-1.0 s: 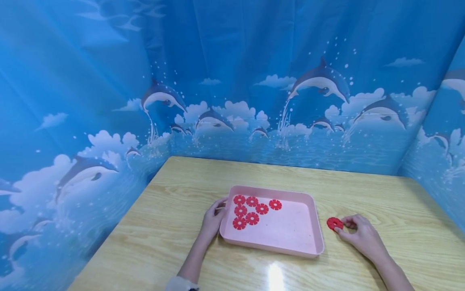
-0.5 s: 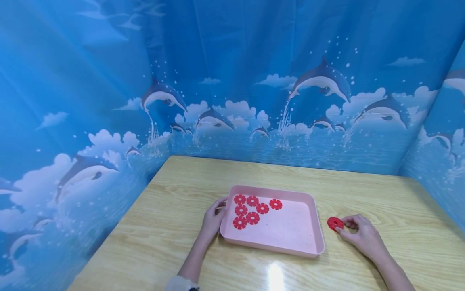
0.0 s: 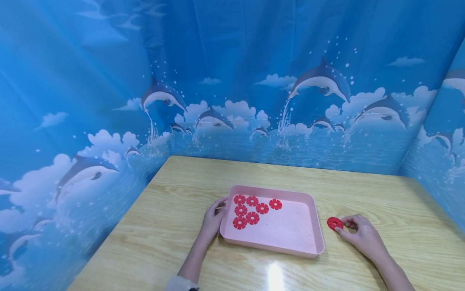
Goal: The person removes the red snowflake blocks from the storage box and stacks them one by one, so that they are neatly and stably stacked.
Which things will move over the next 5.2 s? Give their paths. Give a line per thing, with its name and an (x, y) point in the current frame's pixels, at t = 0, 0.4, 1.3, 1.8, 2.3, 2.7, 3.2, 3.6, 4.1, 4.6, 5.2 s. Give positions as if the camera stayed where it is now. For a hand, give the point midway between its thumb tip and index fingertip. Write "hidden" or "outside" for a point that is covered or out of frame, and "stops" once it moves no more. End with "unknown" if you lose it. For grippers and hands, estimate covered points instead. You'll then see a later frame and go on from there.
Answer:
red snowflake block: (275, 204) (275, 204) (275, 204) (275, 204) (275, 204) (275, 204) (275, 204) (275, 204) (275, 204) (278, 203) (303, 201)
right hand: (340, 226) (340, 226) (340, 225) (343, 219) (325, 207) (295, 204) (278, 204) (278, 205) (277, 206) (280, 205) (307, 204)

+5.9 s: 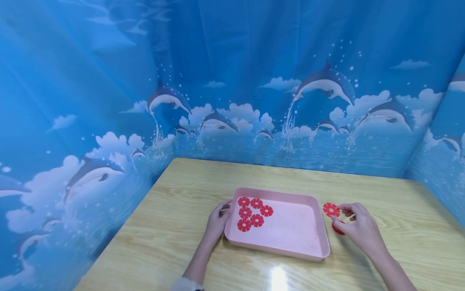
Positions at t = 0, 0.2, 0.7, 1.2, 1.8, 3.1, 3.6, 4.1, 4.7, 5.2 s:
red snowflake block: (331, 210) (337, 212) (342, 221) (341, 225) stops
right hand: (336, 214) (341, 216) (347, 225) (347, 229) (346, 229) (346, 228) (345, 228) (345, 227) (347, 217) (310, 210)

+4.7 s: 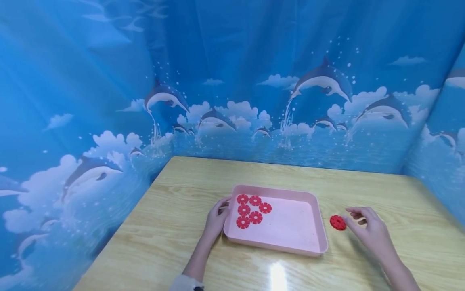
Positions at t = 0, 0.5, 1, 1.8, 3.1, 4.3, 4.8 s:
red snowflake block: (256, 217) (256, 217) (256, 217) (255, 217) (257, 216) (303, 210) (322, 211)
right hand: (345, 214) (308, 207) (266, 213) (258, 219) (260, 219) (309, 215) (327, 215)

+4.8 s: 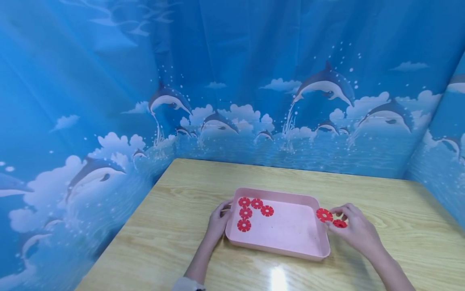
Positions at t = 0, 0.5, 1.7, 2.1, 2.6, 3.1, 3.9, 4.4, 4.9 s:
red snowflake block: (324, 215) (336, 216) (342, 223) stops
right hand: (329, 219) (341, 221) (346, 228) stops

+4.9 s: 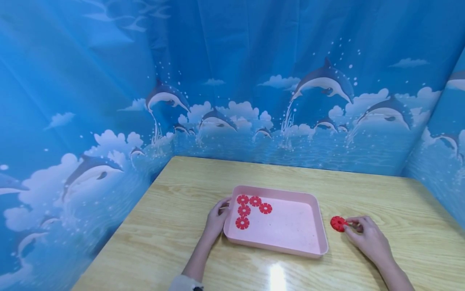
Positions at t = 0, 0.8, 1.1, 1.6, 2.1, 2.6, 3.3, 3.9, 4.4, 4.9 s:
right hand: (345, 225) (346, 225) (346, 225) (335, 215) (287, 209) (250, 220) (245, 225) (245, 224) (246, 225) (253, 223)

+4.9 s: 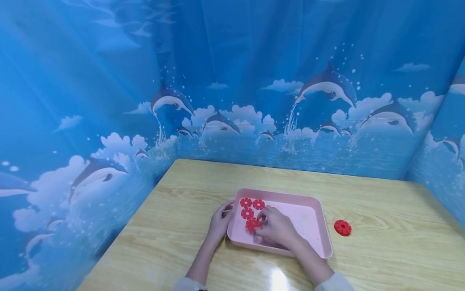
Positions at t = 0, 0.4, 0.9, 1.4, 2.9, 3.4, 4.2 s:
red snowflake block: (253, 224) (270, 221) (296, 218) (322, 217) (344, 225) stops
right hand: (257, 226) (274, 224) (300, 221) (327, 222) (349, 227) stops

